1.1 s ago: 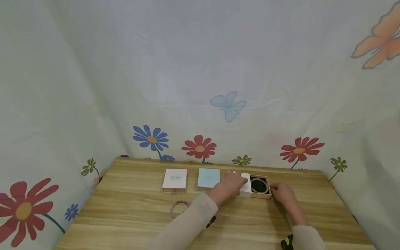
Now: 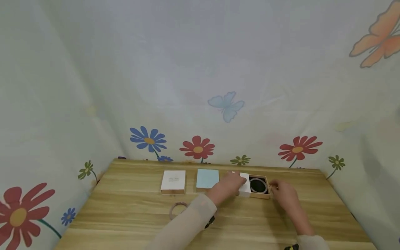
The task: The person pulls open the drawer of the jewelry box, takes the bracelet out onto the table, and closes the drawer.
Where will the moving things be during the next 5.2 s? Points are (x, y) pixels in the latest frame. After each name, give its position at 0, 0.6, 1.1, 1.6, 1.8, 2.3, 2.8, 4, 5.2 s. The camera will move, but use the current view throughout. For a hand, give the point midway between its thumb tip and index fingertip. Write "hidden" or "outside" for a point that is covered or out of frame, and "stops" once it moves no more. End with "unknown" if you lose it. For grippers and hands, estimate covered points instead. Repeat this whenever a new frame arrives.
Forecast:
right hand: (265, 185) (250, 181) (247, 181) unknown

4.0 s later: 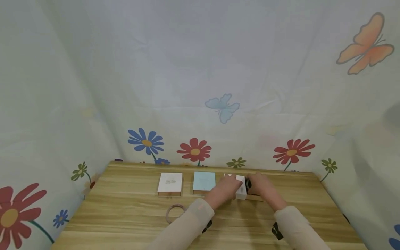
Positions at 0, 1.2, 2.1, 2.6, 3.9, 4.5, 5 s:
pale lavender bangle bracelet: (252, 185) (249, 188) (247, 192) (247, 193) (243, 197) (243, 201) (242, 205)
right hand: (242, 184) (240, 190) (239, 192) (239, 193) (234, 196) (235, 201) (234, 204)

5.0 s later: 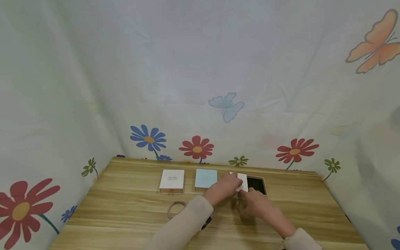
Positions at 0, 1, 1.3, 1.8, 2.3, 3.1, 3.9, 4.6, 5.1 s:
right hand: (235, 203) (234, 207) (233, 208) (232, 208) (234, 205) (253, 189) (265, 187) (262, 187) (257, 185)

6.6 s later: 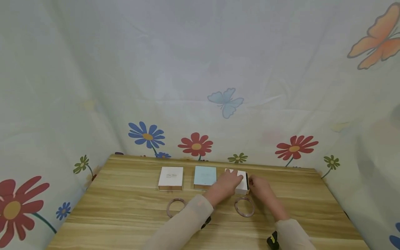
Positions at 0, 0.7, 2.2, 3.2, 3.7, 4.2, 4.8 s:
right hand: (245, 181) (242, 181) (247, 192) (244, 194) stops

